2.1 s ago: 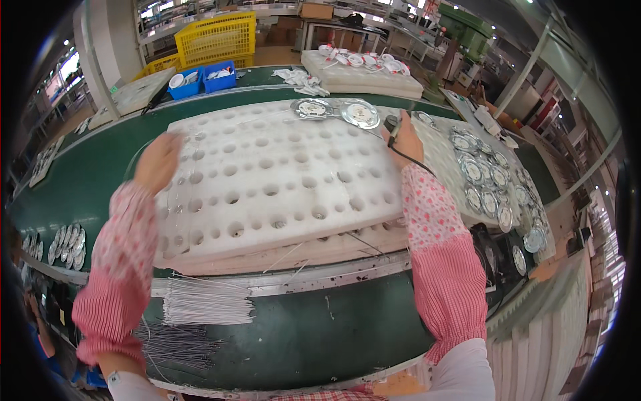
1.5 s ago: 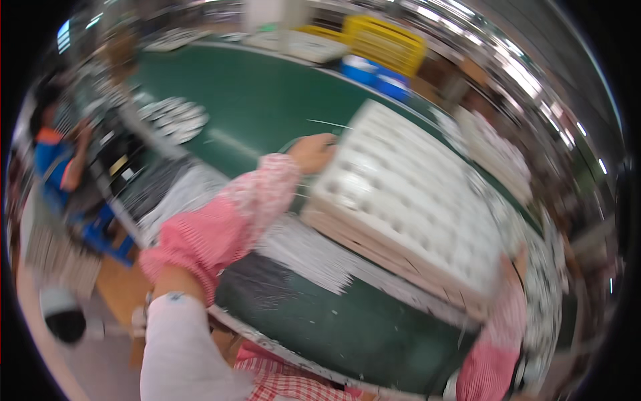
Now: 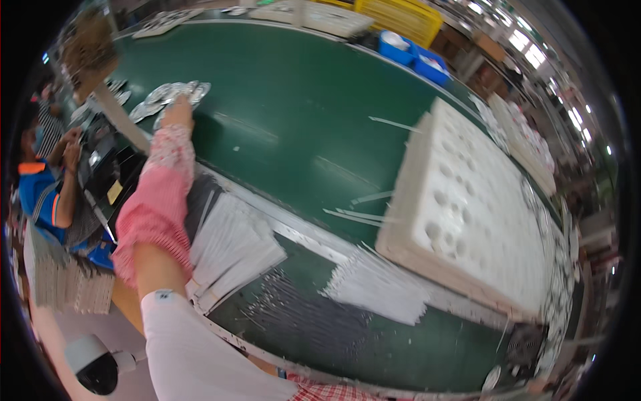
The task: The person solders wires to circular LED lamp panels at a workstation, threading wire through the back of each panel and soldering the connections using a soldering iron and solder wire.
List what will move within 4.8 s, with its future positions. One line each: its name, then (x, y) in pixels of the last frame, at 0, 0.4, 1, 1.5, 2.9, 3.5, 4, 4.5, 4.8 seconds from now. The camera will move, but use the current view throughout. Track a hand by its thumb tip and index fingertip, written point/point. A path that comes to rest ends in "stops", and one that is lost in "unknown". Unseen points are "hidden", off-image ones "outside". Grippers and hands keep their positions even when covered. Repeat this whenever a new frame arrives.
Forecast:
soldering iron: hidden (547, 394) (483, 375) (482, 362) (454, 353) (455, 361) (451, 361) (433, 353) (431, 357)
pile of round LED lamp panels: (174, 100) (277, 187) (471, 348) (474, 350) (469, 355) stops
round LED lamp panel: hidden hidden hidden (481, 326) (438, 359) (445, 369) (435, 369) (418, 353) (422, 356)
thin silver solder wire: hidden hidden hidden hidden (352, 338) (397, 354) (389, 351) (378, 339) (376, 366)
gray lead wire: hidden hidden hidden hidden (404, 344) (449, 376) (433, 373) (404, 373) (384, 371)
left hand: (183, 120)/(183, 96) (227, 214)/(256, 173) (450, 350)/(468, 331) (439, 371)/(453, 351) (398, 339)/(407, 333) (427, 368)/(435, 363) (418, 365)/(420, 362) (411, 345)/(411, 332) (402, 371)/(404, 369)
right hand: (571, 365)/(581, 360) (548, 390)/(558, 382) (474, 380)/(482, 373) (468, 363)/(484, 357) (417, 381)/(455, 341) (447, 393)/(451, 340) (407, 390)/(450, 352) (402, 366)/(439, 343) (418, 370)/(426, 364)

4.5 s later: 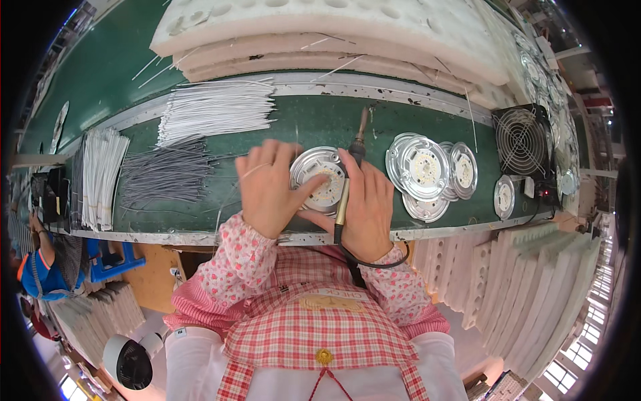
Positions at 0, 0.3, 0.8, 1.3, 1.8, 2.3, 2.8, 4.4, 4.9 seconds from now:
soldering iron: (351, 175) (342, 181) (396, 210) (389, 209) (391, 202) (351, 173) (384, 231) (369, 172) (379, 219)
round LED lamp panel: (320, 180) (323, 182) (324, 183) (324, 183) (324, 183) (322, 182) (354, 208) (328, 176) (326, 183)
thin silver solder wire: (245, 174) (255, 212) (223, 195) (232, 192) (244, 205) (237, 209) (224, 102) (255, 161) (235, 175)
gray lead wire: (246, 203) (219, 207) stops
white lead wire: hidden hidden hidden hidden hidden hidden (223, 99) (227, 181) (232, 181)
left hand: (314, 173)/(296, 153) (312, 215)/(307, 209) (300, 203)/(289, 209) (310, 200)/(304, 203) (298, 197)/(312, 180) (300, 198)/(316, 178) (239, 98)/(244, 88) (319, 153)/(298, 147) (307, 199)/(301, 202)
right hand: (316, 207)/(344, 155) (336, 208)/(331, 192) (386, 204)/(384, 191) (375, 208)/(368, 199) (378, 197)/(372, 192) (325, 220)/(340, 160) (365, 232)/(369, 204) (341, 196)/(369, 148) (372, 218)/(363, 205)

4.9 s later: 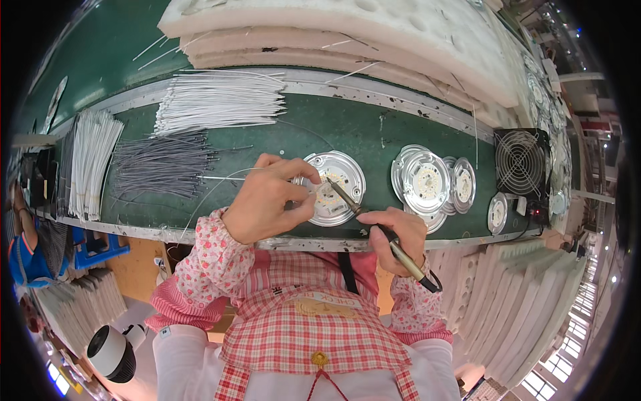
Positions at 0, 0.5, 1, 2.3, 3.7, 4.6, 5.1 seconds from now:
soldering iron: (381, 229) (382, 227) (392, 227) (448, 182) (388, 193) (376, 188) (400, 222)
round LED lamp panel: (330, 187) (330, 187) (330, 187) outside stops
round LED lamp panel: (426, 181) (426, 181) (426, 181) (425, 179) (370, 206) (339, 196) (334, 185)
thin silver solder wire: (235, 172) (239, 181) (260, 212) hidden (272, 179) (265, 171) (242, 169)
gray lead wire: (309, 131) (309, 131) (309, 131) outside outside stops
left hand: (309, 203)/(302, 206) (316, 202)/(310, 202) (301, 203)/(325, 180) outside (346, 206)/(354, 196) (340, 198)/(327, 187) (308, 178)/(299, 178)
right hand: (374, 227)/(366, 214) (378, 225)/(368, 214) (391, 221)/(377, 211) (387, 203)/(456, 157) (394, 256)/(385, 154) (302, 221)/(373, 171) (386, 217)/(387, 202)

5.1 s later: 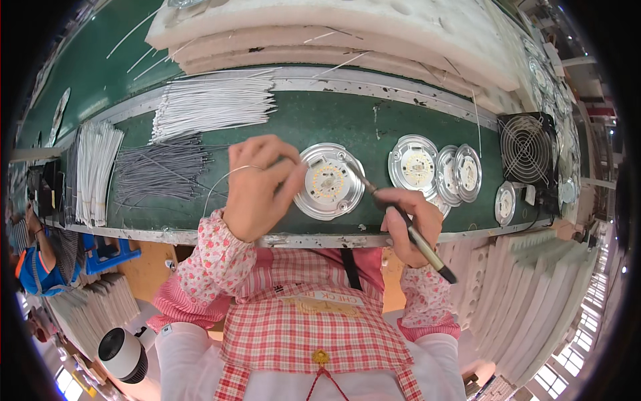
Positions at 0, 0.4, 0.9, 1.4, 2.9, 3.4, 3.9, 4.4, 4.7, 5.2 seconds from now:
soldering iron: (399, 216) (391, 217) (396, 203) (363, 173) (404, 190) (381, 164) (374, 182) (388, 227) (385, 224) (391, 219)
round LED lamp panel: (327, 180) (327, 180) (327, 180) (326, 180) (385, 177) (349, 176) (334, 178) stops
thin silver solder wire: (235, 169) (241, 173) (251, 185) (253, 209) (294, 184) (268, 171) (253, 159) (254, 159) (260, 159) (255, 170)
gray lead wire: hidden (218, 192) (218, 192) (218, 192) hidden (308, 125) (333, 110) stops
white lead wire: hidden hidden hidden hidden (258, 180) (238, 204) (222, 191) stops
left hand: (301, 175)/(293, 175) (310, 197)/(302, 197) (315, 189)/(318, 182) (302, 200)/(320, 173) (358, 185)/(363, 179) (336, 178)/(335, 172) (315, 168)/(307, 159) (315, 193)/(302, 192) (318, 191)/(311, 188) (315, 189)/(322, 179)
right hand: (384, 211)/(384, 195) (378, 213)/(368, 205) (389, 198)/(376, 192) (332, 206)/(349, 157) (368, 192)/(390, 177) (327, 220)/(371, 133) (341, 200)/(375, 153) (383, 224)/(373, 213) (379, 222)/(370, 210) (389, 214)/(376, 204)

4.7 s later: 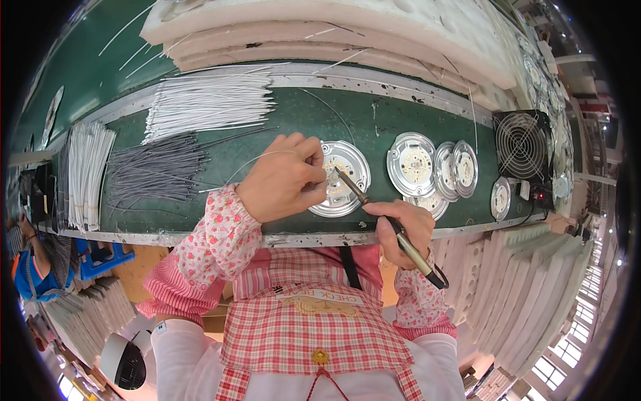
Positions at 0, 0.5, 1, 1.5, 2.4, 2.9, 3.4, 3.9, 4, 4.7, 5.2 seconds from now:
soldering iron: (387, 222) (392, 216) (436, 164) (440, 157) (426, 189) (431, 210) (421, 201) (482, 232) (497, 232) (476, 176) (447, 199)
round LED lamp panel: (335, 178) (335, 178) (335, 174) (369, 98) (376, 99) stops
round LED lamp panel: (413, 164) (413, 164) (412, 163) (420, 163) (390, 194) (378, 224) (381, 213) (472, 215) (493, 214) (497, 208) (497, 208)
round LED lamp panel: (464, 168) (464, 168) (464, 168) (464, 168) (464, 168) (464, 168) (464, 168) (464, 168) (464, 168) (465, 166) (429, 208)
thin silver solder wire: (257, 157) (252, 169) (256, 181) (300, 88) (165, 159) (287, 176) (298, 188) (299, 176) (296, 176) (284, 180) (311, 182)
white lead wire: (216, 188) (216, 188) (227, 186) (257, 162) (304, 129) stops
gray lead wire: hidden hidden hidden hidden (203, 161) (338, 205) (355, 207) (257, 185) (254, 187) (250, 186) (366, 205)
left hand: (318, 189)/(310, 186) (314, 187)/(321, 177) (319, 210)/(336, 167) (363, 133)/(363, 97) (218, 153)/(218, 147) (357, 215)/(372, 202) (373, 214)/(372, 204) (358, 201)/(360, 195) (356, 200)/(358, 193) (344, 203)/(345, 198) (381, 213)/(390, 203)
right hand: (380, 219)/(371, 208) (390, 211)/(376, 201) (396, 185)/(433, 141) (400, 196)/(439, 132) (355, 242)/(438, 156) (389, 262)/(431, 187) (340, 249)/(435, 195) (442, 214)/(501, 209) (476, 211)/(520, 222) (446, 178)/(483, 151) (444, 252)/(442, 160)

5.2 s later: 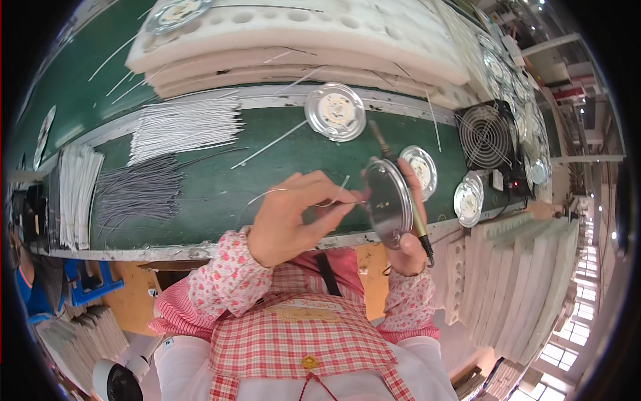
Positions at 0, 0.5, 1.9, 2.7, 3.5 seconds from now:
soldering iron: (405, 192) (365, 192) (377, 221) (363, 202) (366, 212)
round LED lamp panel: (388, 203) (340, 196) (296, 192) stops
thin silver solder wire: (275, 189) (244, 194) (211, 187) (236, 186) (234, 219)
gray lead wire: (325, 205) (294, 203) hidden (195, 208) (195, 208)
left hand: (343, 213)/(349, 202) (316, 209)/(321, 197) (264, 181)/(252, 171) (286, 201)/(283, 196) (267, 214)/(294, 188)
right hand: (404, 239)/(400, 159) (366, 224)/(348, 154) (370, 209)/(369, 198) (353, 200)/(345, 193) (347, 214)/(344, 196)

